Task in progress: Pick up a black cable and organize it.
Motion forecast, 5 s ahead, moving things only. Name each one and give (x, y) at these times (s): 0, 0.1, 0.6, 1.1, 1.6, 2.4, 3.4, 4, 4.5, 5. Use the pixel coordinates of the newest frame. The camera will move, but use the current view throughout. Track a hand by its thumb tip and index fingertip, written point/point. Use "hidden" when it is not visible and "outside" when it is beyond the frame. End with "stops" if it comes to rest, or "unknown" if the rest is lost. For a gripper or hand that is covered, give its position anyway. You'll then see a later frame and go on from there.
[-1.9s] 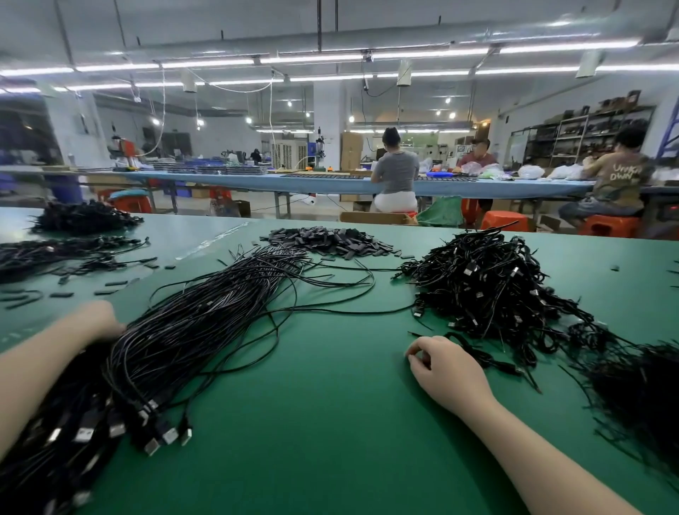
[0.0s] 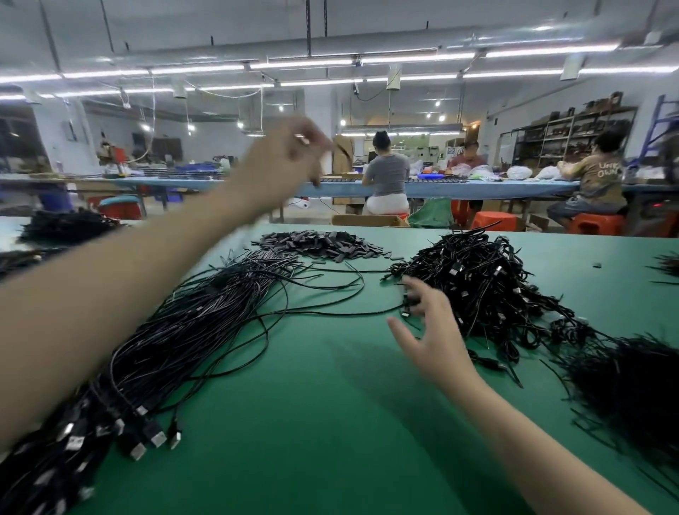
black USB cable: hidden (322, 296) (469, 270) (438, 251) (431, 344) (391, 301) (407, 254) (415, 279) (420, 286) (421, 283)
left hand: (323, 139)/(326, 142) (414, 223)/(412, 235) (411, 287)/(421, 289) (411, 237)/(383, 269) (383, 203)/(411, 229) (413, 232)/(407, 290) (400, 212)/(444, 230) (419, 230)/(434, 251) (433, 242)/(458, 273) (432, 250)/(452, 276)
right hand: (388, 317)/(400, 282) (389, 277)/(402, 241) (541, 238)/(530, 266) (444, 252)/(430, 271) (394, 310)/(380, 333) (434, 280)/(436, 310) (411, 273)/(407, 294) (432, 277)/(419, 290) (422, 275)/(404, 298) (403, 294)/(413, 313)

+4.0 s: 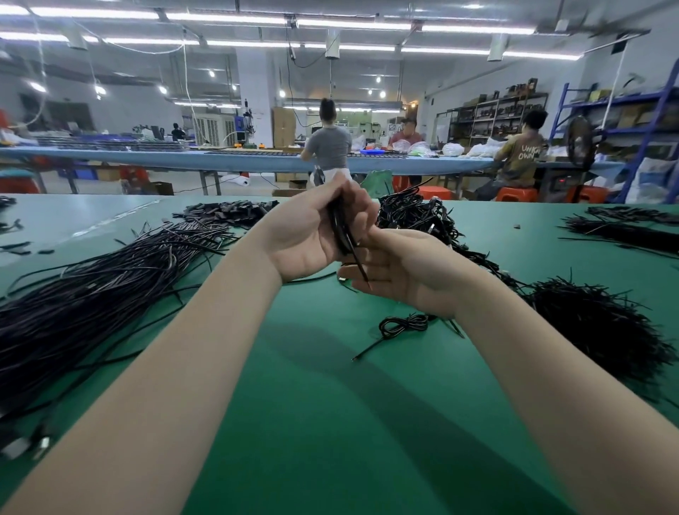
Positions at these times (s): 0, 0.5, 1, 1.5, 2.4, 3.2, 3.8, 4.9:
black USB cable: (342, 228) (348, 237) (349, 234) (373, 262) (328, 270) (352, 265) (338, 278) (354, 282)
black twist tie: hidden hidden hidden hidden hidden hidden (363, 262) (363, 287)
left hand: (344, 172)/(358, 192) (361, 187)/(386, 218) (360, 198)/(382, 225) (371, 243)/(373, 261) (329, 282)/(318, 308) (358, 271)/(353, 293) (342, 292)/(333, 310) (358, 287)/(355, 307)
right hand: (360, 227)/(347, 242) (350, 225)/(332, 252) (329, 246)/(342, 267) (384, 288)/(388, 300) (453, 310)/(489, 314) (450, 315)/(489, 314) (369, 262)/(364, 262) (357, 286)/(368, 292)

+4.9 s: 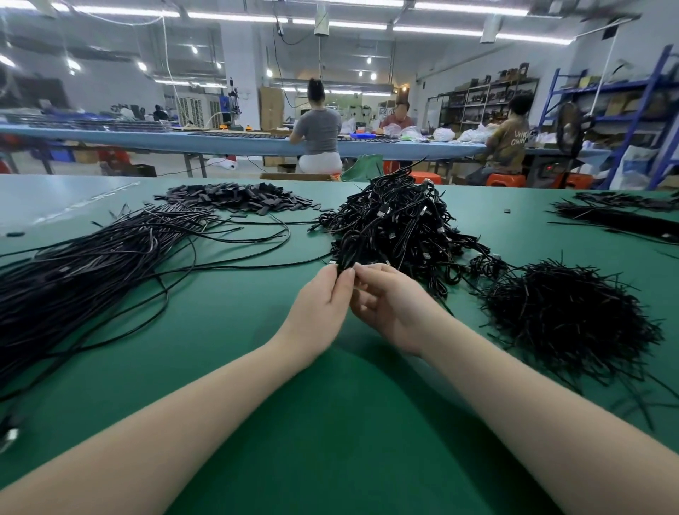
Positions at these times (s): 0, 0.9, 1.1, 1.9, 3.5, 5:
black USB cable: (345, 264) (326, 303) (335, 281) (345, 283) (344, 187) hidden
black twist tie: (354, 270) (348, 286) (348, 279) (354, 281) hidden hidden
left hand: (350, 270)/(346, 290) (353, 282)/(339, 302) (353, 263)/(346, 308) (348, 294)/(350, 286) (309, 294)/(318, 293) (213, 60)/(222, 70)
right hand: (349, 269)/(360, 275) (365, 283)/(367, 288) (354, 284)/(360, 287) (358, 286)/(353, 285) (368, 191)/(370, 194) (344, 290)/(336, 285)

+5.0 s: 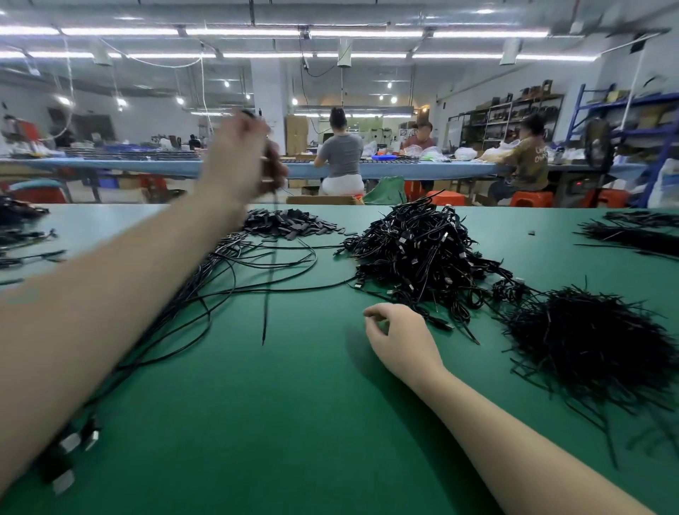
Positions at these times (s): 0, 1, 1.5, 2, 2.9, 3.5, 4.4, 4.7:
black USB cable: (273, 228) (365, 273) (380, 302) (336, 328) (368, 294) (402, 339) (324, 242) (338, 277)
left hand: (261, 122)/(268, 130) (198, 336)/(207, 321) (150, 370)/(193, 330) (273, 347)/(268, 344) (347, 225)/(338, 268) (357, 252)/(365, 301) (315, 195)/(348, 206) (350, 222)/(348, 243)
right hand: (369, 314)/(362, 309) (458, 239)/(442, 270) (447, 281)/(465, 258) (373, 331)/(362, 299) (364, 292)/(371, 314) (377, 260)/(393, 289) (342, 286)/(333, 309) (366, 278)/(346, 291)

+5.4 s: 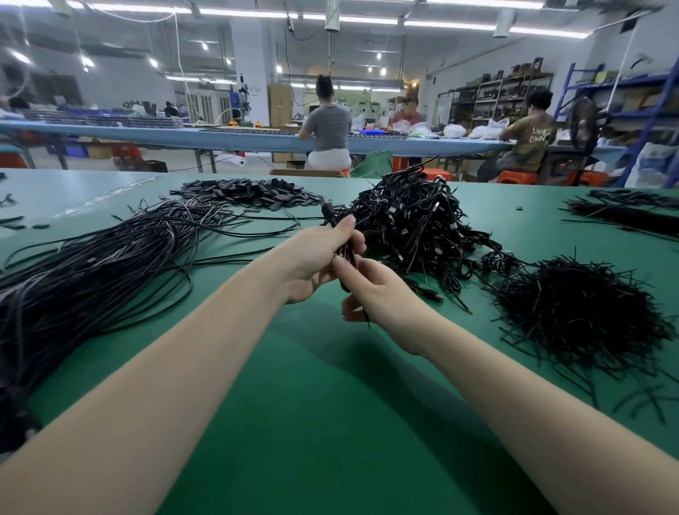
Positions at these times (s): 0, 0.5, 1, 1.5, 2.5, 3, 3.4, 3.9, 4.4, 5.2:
black USB cable: (346, 251) (368, 262) (365, 277) (344, 260) (346, 264) (346, 261) (354, 276) (387, 298) (350, 263) (355, 278)
black twist tie: hidden hidden hidden hidden hidden (472, 274) (358, 269) (377, 287) (360, 270) (365, 271)
left hand: (354, 218)/(363, 242) (370, 242)/(354, 274) (346, 282)/(340, 283) (341, 269)/(329, 289) (340, 272)/(329, 294) (344, 272)/(328, 293) (360, 282)/(347, 295) (380, 298)/(364, 296) (354, 260)/(351, 257) (362, 263)/(359, 283)
right hand: (332, 257)/(333, 277) (369, 268)/(375, 293) (360, 276)/(373, 278) (442, 301)/(486, 305) (500, 313)/(501, 319) (456, 245)/(457, 251) (357, 253)/(357, 256) (373, 272)/(365, 267) (362, 270)/(382, 266) (369, 271)/(370, 281)

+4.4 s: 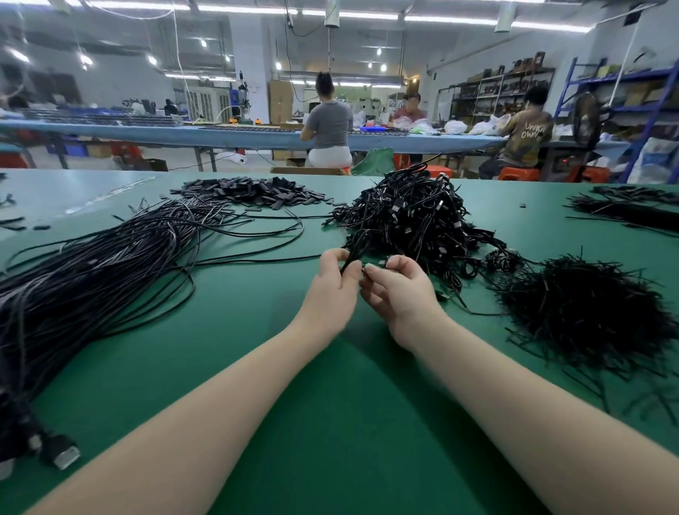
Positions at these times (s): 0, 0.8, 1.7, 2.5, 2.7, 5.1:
black USB cable: (352, 263) (358, 278) (347, 278) (346, 264) (349, 265) hidden
left hand: (356, 260)/(354, 257) (365, 264)/(362, 283) (362, 260)/(361, 258) (362, 258)/(365, 271) (358, 261)/(374, 255) unknown
right hand: (365, 270)/(385, 266) (371, 271)/(373, 282) (367, 267)/(364, 274) (380, 263)/(379, 269) (379, 263)/(377, 263) (349, 304)/(340, 303)

